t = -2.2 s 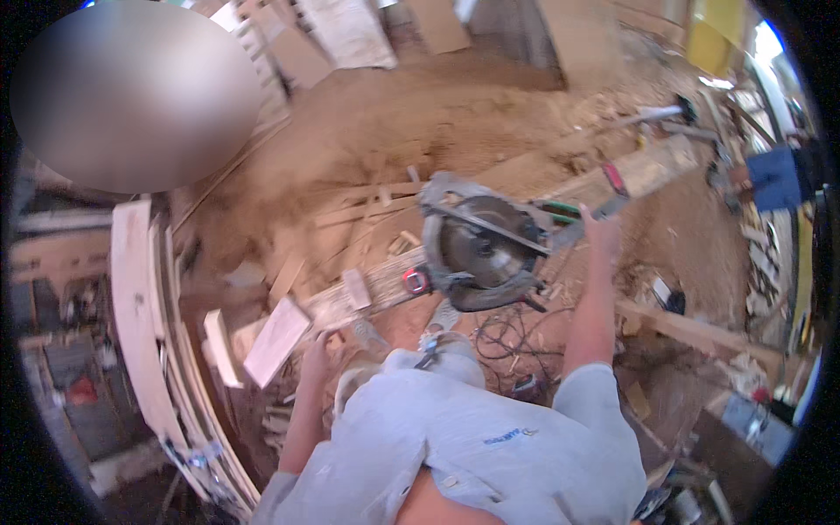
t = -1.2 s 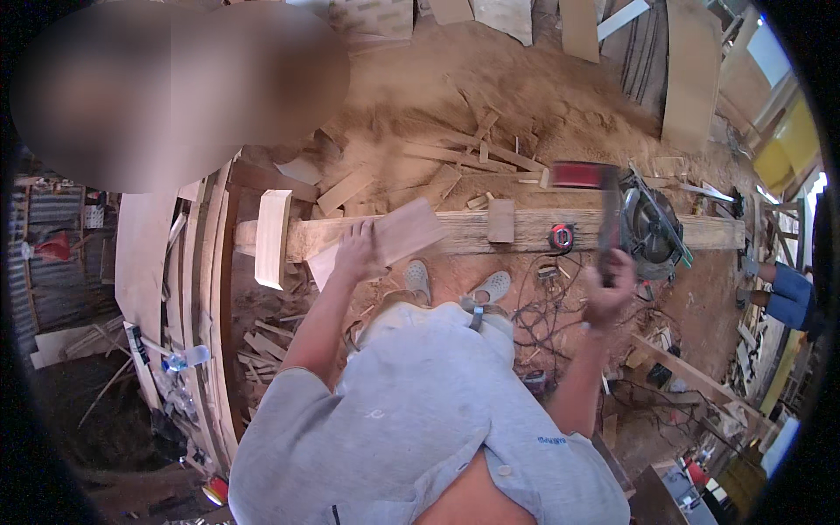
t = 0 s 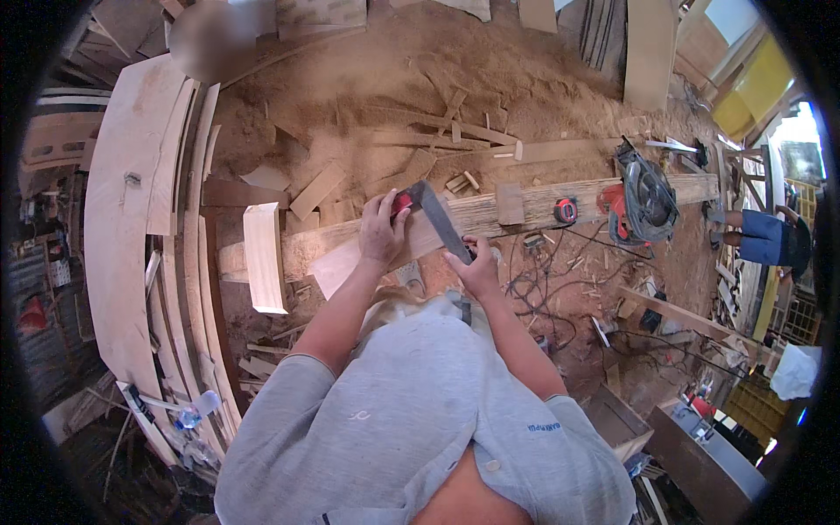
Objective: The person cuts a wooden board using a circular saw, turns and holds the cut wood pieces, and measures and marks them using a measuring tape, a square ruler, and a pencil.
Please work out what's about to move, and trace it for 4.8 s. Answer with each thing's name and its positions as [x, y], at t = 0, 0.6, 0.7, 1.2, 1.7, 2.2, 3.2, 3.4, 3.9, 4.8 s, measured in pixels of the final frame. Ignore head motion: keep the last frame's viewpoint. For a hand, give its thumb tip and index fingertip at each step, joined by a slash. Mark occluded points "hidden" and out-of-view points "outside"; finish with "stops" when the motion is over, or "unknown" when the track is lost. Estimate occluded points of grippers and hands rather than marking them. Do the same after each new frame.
square ruler with red handle: [436, 215] [441, 226] [442, 228] [443, 229] [443, 231] [446, 232] [444, 234] [444, 234] [443, 234] [560, 224]
dark green pencil: [470, 251] [502, 231] [499, 226] [466, 222] [465, 222] [465, 226] [465, 233] [466, 232] [469, 262] [554, 280]
left hand: [406, 210]/[394, 190] [407, 211]/[399, 189] [409, 213]/[402, 191] [411, 214]/[410, 191] [419, 223]/[418, 195] [419, 223]/[420, 196] [419, 223]/[418, 197] [420, 221]/[418, 196] [417, 222]/[415, 195] [381, 271]/[367, 219]
right hand: [448, 255]/[466, 239] [512, 221]/[504, 218] [501, 213]/[489, 217] [464, 220]/[460, 205] [461, 221]/[458, 207] [459, 224]/[456, 209] [457, 230]/[453, 224] [457, 234]/[464, 235] [463, 261]/[461, 255] [546, 269]/[553, 274]

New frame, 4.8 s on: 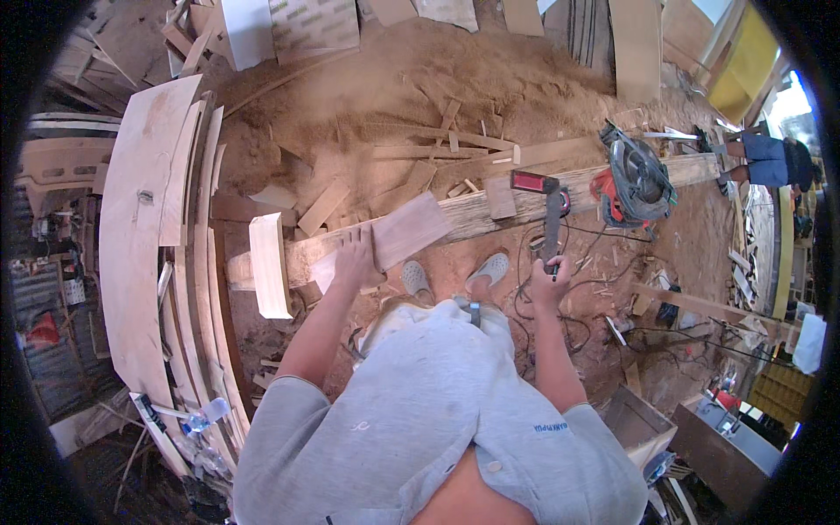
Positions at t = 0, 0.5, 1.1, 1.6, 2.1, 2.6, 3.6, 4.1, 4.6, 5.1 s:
square ruler with red handle: [553, 214] [543, 221] [529, 216] [537, 221] [567, 251] [671, 267] [680, 184] stops
dark green pencil: [553, 270] [553, 276] [542, 271] [546, 277] [567, 310] [646, 307] [646, 180] [645, 180] hidden hidden
short pale wooden board: [381, 244] [297, 258] [264, 276] [271, 259] stops
pinkish wooden board: hidden [382, 249] [382, 249] [387, 243] [424, 234] [426, 230] [418, 232] [414, 232] [408, 235] [416, 232]
left hand: [380, 273]/[365, 224] [316, 287]/[271, 261] [284, 291]/[241, 275] [396, 266]/[370, 222] [423, 262]/[414, 210] [453, 247]/[450, 194] [439, 250]/[434, 196] [424, 240]/[422, 207] [407, 265]/[400, 204] [399, 263]/[392, 214]
right hand: [543, 260]/[551, 265] [538, 269]/[547, 273] [527, 265]/[536, 266] [531, 271]/[540, 273] [555, 301]/[563, 304] [642, 290]/[645, 300] [656, 172]/[666, 178] [653, 173]/[664, 178] [598, 205]/[602, 196] [441, 225]/[429, 206]

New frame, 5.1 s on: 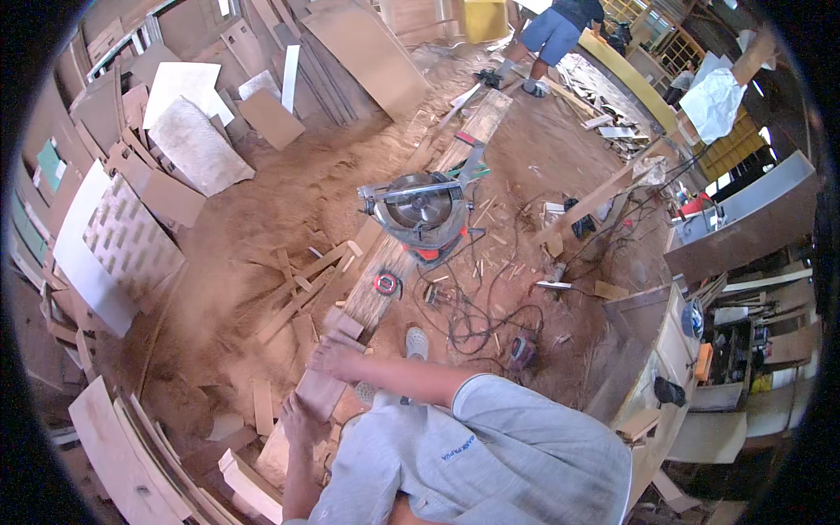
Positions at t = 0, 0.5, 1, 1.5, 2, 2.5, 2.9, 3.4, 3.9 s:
small wooden block: [344, 323] [344, 323] [344, 323] [344, 323] [344, 323] [340, 320] [359, 314] hidden hidden
left hand: [327, 422]/[291, 395] [328, 424]/[293, 392] [330, 422]/[292, 390] [330, 422]/[291, 392] [340, 404]/[296, 381] [338, 402]/[297, 378] unknown
right hand: [329, 373]/[311, 366] [325, 369]/[310, 362] [322, 370]/[308, 362] [329, 374]/[310, 365] [341, 381]/[327, 342] [341, 328]/[355, 311] [356, 313]/[364, 296] [376, 343]/[379, 327] [336, 353]/[345, 342]

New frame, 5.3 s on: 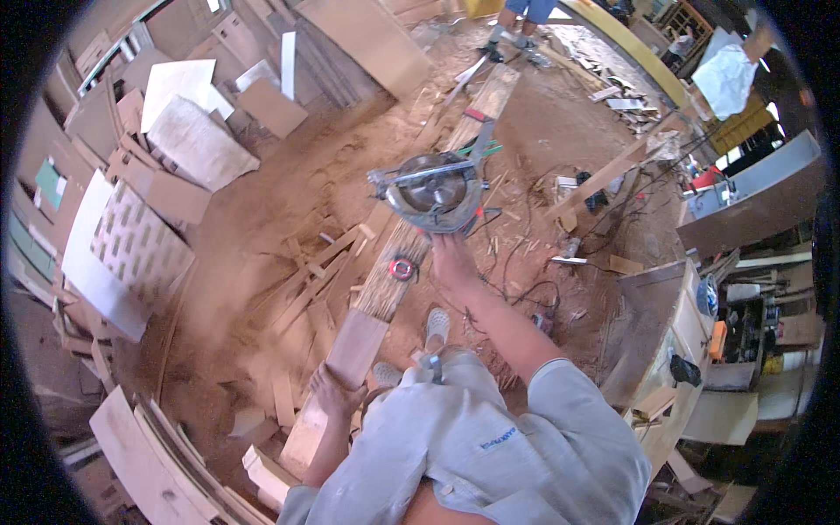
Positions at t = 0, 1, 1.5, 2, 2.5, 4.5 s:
red and grey circular saw: [433, 194] [430, 221] [478, 314] [446, 342] [459, 335] [428, 344]
left hand: [361, 384]/[323, 363] [363, 389]/[321, 370] [362, 384]/[320, 365] [353, 376]/[320, 375] [352, 356]/[322, 354] [327, 371]/[324, 375]
right hand: [436, 249]/[433, 226] [420, 269]/[425, 244] [482, 343]/[488, 325] [471, 356]/[469, 354] [497, 334]/[478, 341] [447, 327]/[445, 330]

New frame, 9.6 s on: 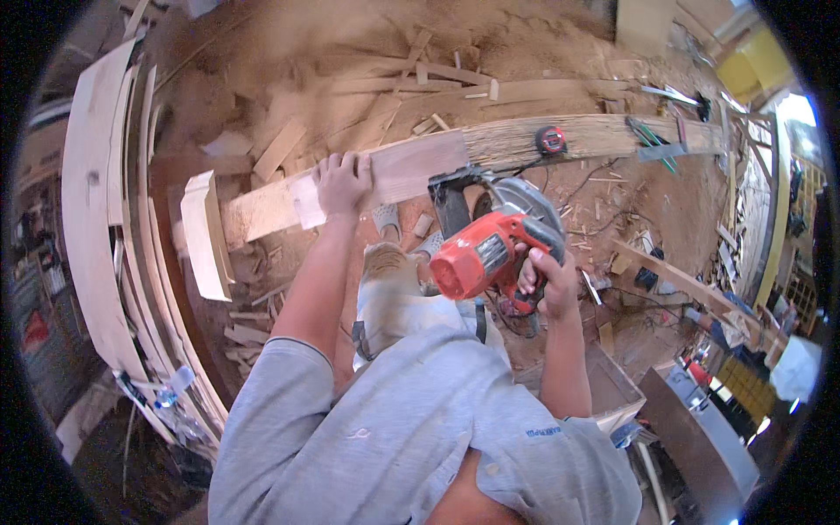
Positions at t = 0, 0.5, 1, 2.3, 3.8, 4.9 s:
red and grey circular saw: [493, 241] [566, 243] [566, 126] [552, 144] [553, 142] [542, 142]
right hand: [535, 253]/[521, 246] [546, 269]/[558, 253] [524, 145]/[529, 127] [503, 155]/[517, 136] [507, 154]/[521, 139] [487, 176]/[507, 146]

